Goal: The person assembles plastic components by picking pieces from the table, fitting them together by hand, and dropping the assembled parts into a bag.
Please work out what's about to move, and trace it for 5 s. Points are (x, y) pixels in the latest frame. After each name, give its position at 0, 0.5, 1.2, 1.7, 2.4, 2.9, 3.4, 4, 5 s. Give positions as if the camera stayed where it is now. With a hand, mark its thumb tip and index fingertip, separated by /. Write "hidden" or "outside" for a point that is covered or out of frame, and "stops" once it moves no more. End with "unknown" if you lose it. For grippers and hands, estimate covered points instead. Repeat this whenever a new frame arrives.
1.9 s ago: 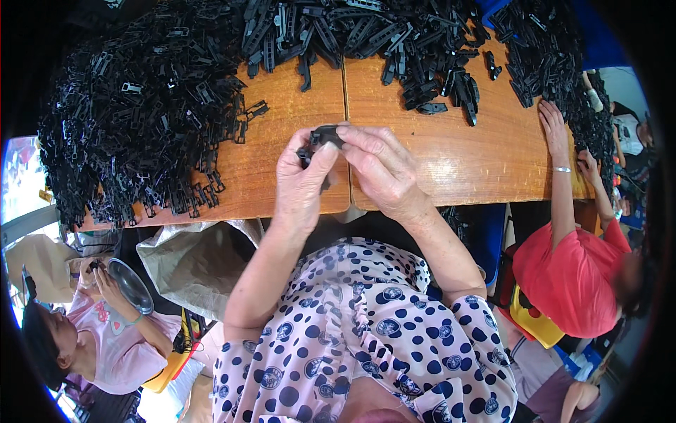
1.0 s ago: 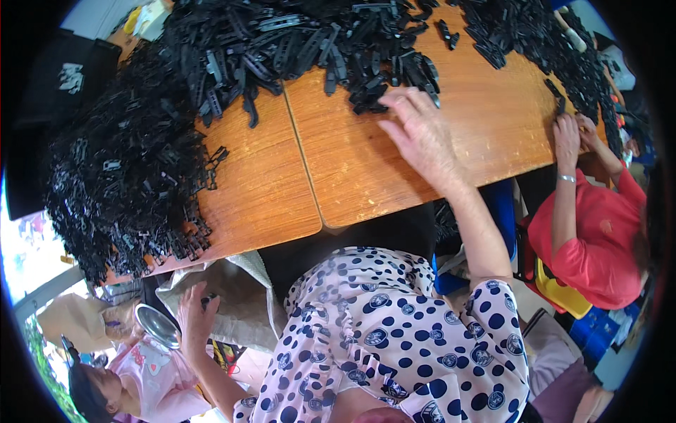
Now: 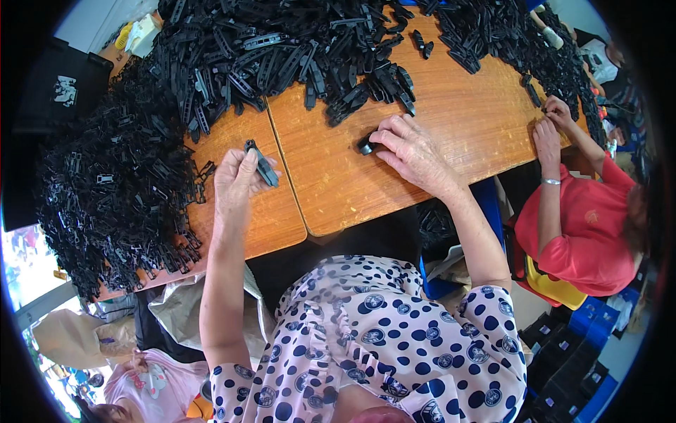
black plastic lever: (261, 164) (286, 165) (271, 174) (282, 180) hidden hidden hidden hidden hidden
black plastic clip cover: (369, 143) (316, 143) (269, 178) (274, 187) (192, 148) (236, 199) (238, 198) (241, 212) (247, 233)
black plastic clip cover: hidden hidden (363, 139) (363, 139) (328, 143) (255, 172) (266, 177) (266, 198) (266, 229)
black plastic lever: hidden hidden hidden hidden (210, 126) (251, 159) (259, 177) hidden hidden
black plastic lever: hidden hidden hidden hidden hidden (227, 128) (227, 128) (227, 128) (282, 211)
left hand: (253, 153)/(255, 160) (280, 168)/(277, 166) (282, 176)/(275, 168) (279, 180)/(278, 171) (215, 142)/(206, 135) (267, 180)/(248, 158) (270, 179)/(265, 163) (209, 134)/(210, 126) (271, 185)/(292, 183)
right hand: (382, 149)/(379, 139) (338, 149)/(336, 133) (302, 187)/(293, 173) (299, 201)/(301, 183) (336, 146)/(326, 137) (275, 170)/(265, 167) (282, 185)/(283, 175) (375, 110)/(371, 99) (305, 205)/(288, 199)

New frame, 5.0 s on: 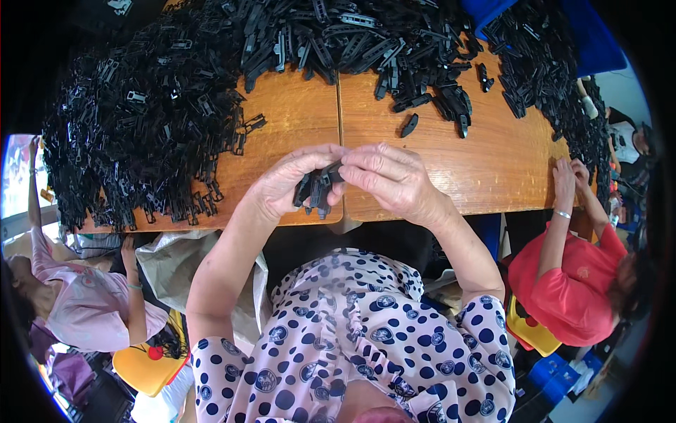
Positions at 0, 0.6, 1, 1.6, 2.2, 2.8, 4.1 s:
black plastic lever: (325, 182) (336, 157) (306, 185) (193, 284) hidden hidden hidden
black plastic clip cover: (336, 171) (340, 150) (308, 174) hidden hidden hidden hidden
black plastic clip cover: (409, 125) (409, 125) (409, 125) (409, 125) (408, 130) (377, 141) (336, 138)
black plastic lever: hidden hidden hidden hidden (280, 43) (333, 104) (332, 136)
left hand: (327, 152)/(346, 157) (347, 156)/(352, 144) (298, 186)/(299, 168) (185, 265)/(181, 255) (274, 56)/(285, 47) (336, 112)/(337, 104) (345, 146)/(340, 132)
right hand: (358, 181)/(349, 170) (358, 173)/(348, 149) (316, 207)/(323, 163) (388, 146)/(390, 128) (407, 143)/(405, 128) (380, 148)/(375, 131) (351, 150)/(348, 147)

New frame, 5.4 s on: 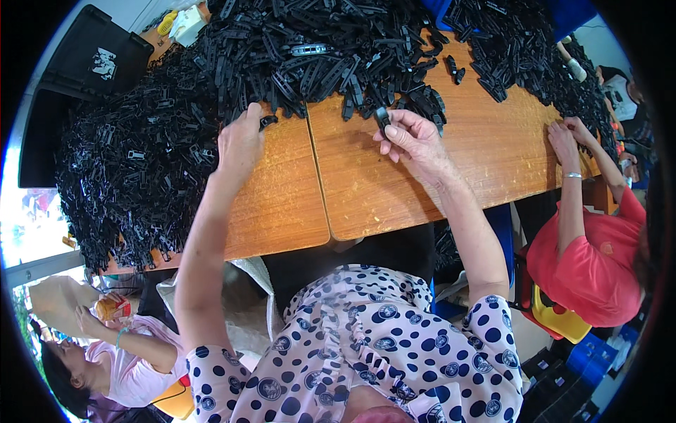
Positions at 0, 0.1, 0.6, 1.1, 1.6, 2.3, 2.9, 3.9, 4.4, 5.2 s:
black plastic lever: (268, 121) (268, 128) (294, 148) (302, 162) hidden hidden hidden hidden hidden hidden
black plastic clip cover: (382, 119) (368, 130) (310, 152) (312, 162) (245, 181) (250, 180) (293, 207) hidden hidden hidden
black plastic lever: hidden hidden (240, 144) (240, 144) (240, 144) (270, 140) (294, 164) (206, 300) hidden hidden
black plastic clip cover: hidden hidden hidden hidden hidden (399, 109) (306, 168) (207, 300) hidden hidden
black plastic clip cover: hidden hidden hidden hidden hidden hidden hidden hidden (441, 125) (392, 144)
left hand: (261, 127)/(260, 120) (275, 134)/(271, 130) (301, 154)/(305, 147) (315, 163)/(310, 150) (245, 158)/(241, 155) (267, 146)/(262, 147) (301, 176)/(295, 166) (214, 295)/(207, 289) (226, 127)/(219, 121) (284, 167)/(274, 155)
right hand: (386, 128)/(379, 120) (375, 137)/(366, 130) (320, 165)/(316, 154) (331, 162)/(338, 148) (376, 139)/(382, 121) (403, 115)/(406, 105) (316, 177)/(314, 168) (231, 290)/(227, 262) (442, 133)/(448, 122) (391, 157)/(395, 150)

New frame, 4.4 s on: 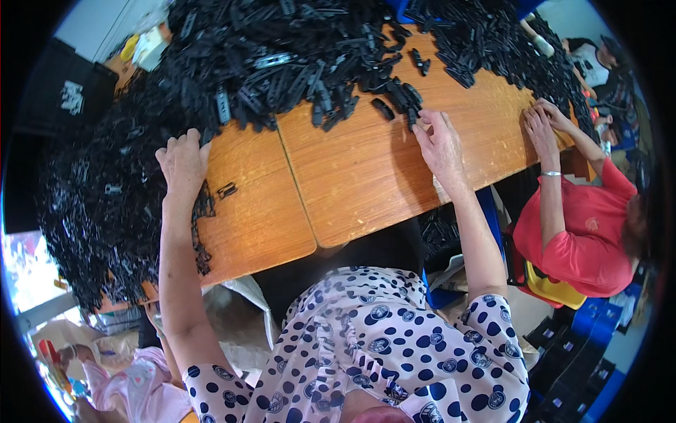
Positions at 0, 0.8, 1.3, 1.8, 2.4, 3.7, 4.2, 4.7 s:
black plastic lever: hidden (266, 164) (276, 165) (270, 179) (278, 193) hidden hidden hidden
black plastic clip cover: (416, 119) (370, 144) (297, 164) (274, 179) (283, 191) (274, 201) (282, 199) hidden
black plastic lever: hidden (274, 152) (274, 152) (274, 152) (274, 152) (284, 174) (278, 180) (285, 180)
black plastic clip cover: hidden hidden hidden hidden hidden (309, 171) (288, 178) (295, 182)
left hand: (204, 145)/(196, 139) (264, 178)/(254, 167) (288, 182)/(272, 158) (293, 189)/(283, 165) (283, 193)/(281, 178) (292, 185)/(277, 163) (292, 180)/(287, 172) (287, 181)/(280, 173)
right hand: (418, 127)/(423, 116) (370, 156)/(373, 149) (297, 175)/(296, 157) (293, 188)/(287, 178) (293, 207)/(297, 194) (304, 180)/(303, 164) (304, 189)/(302, 180) (306, 197)/(308, 185)

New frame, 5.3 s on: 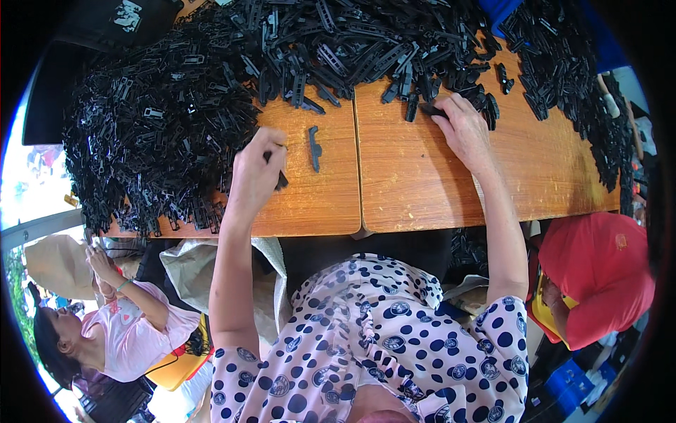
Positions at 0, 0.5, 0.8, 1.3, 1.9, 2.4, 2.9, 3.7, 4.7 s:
black plastic clip cover: (277, 172) (284, 165) (289, 158) (313, 183) hidden hidden hidden hidden hidden
black plastic lever: (311, 105) (295, 98) (319, 136) (335, 153) (285, 227) (221, 274) hidden hidden hidden
black plastic clip cover: (433, 110) (412, 135) (359, 155) (353, 148) (285, 221) (221, 274) hidden hidden hidden
black plastic lever: (315, 148) (315, 148) (315, 148) (315, 148) (315, 148) (315, 148) (315, 148) (322, 140) (331, 153)
left hand: (282, 151)/(283, 142) (293, 102)/(290, 99) (323, 118)/(321, 121) (329, 126)/(348, 149) (292, 232)/(287, 212) (231, 277)/(226, 271) (295, 173)/(288, 163) (322, 146)/(320, 137) (330, 155)/(327, 141)
right hand: (438, 117)/(440, 106) (418, 144)/(413, 129) (366, 163)/(355, 144) (360, 169)/(353, 152) (303, 242)/(304, 206) (291, 246)/(287, 208) (441, 124)/(446, 112) (352, 162)/(338, 146) (337, 176)/(348, 172)

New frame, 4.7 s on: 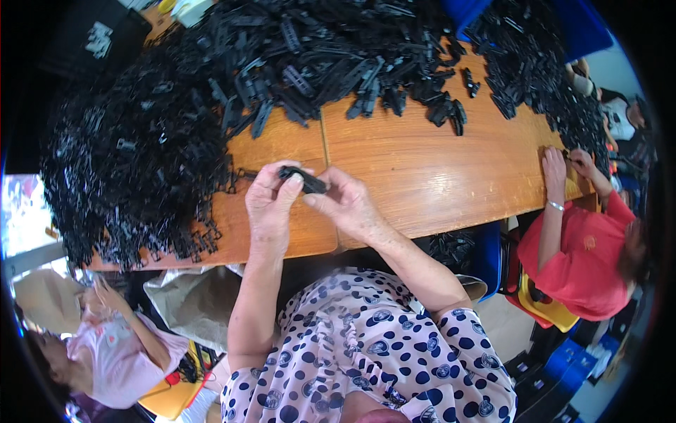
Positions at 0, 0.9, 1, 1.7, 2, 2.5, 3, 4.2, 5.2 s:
black plastic clip cover: (305, 181) (242, 152) (247, 161) (285, 214) (287, 217) (300, 219) (290, 211) (204, 313) hidden
black plastic lever: hidden (261, 137) (265, 137) (301, 189) (303, 191) (317, 195) (298, 187) (204, 311) hidden
black plastic clip cover: hidden hidden hidden hidden (401, 199) (391, 189) (305, 193) (203, 311) hidden
black plastic clip cover: hidden (371, 155) (371, 155) (371, 155) (371, 155) (371, 155) (371, 155) (371, 155) (382, 170)
left hand: (297, 179)/(293, 166) (261, 139)/(255, 124) (267, 143)/(263, 128) (302, 197)/(300, 180) (302, 198)/(301, 181) (315, 204)/(314, 185) (310, 198)/(302, 184) (190, 301)/(190, 293) (215, 276)/(205, 269)
right hand: (306, 199)/(317, 194) (436, 121)/(435, 106) (440, 120)/(441, 106) (440, 102)/(438, 88) (416, 147)/(410, 134) (403, 198)/(392, 186) (323, 203)/(318, 194) (355, 185)/(351, 168) (387, 174)/(386, 162)

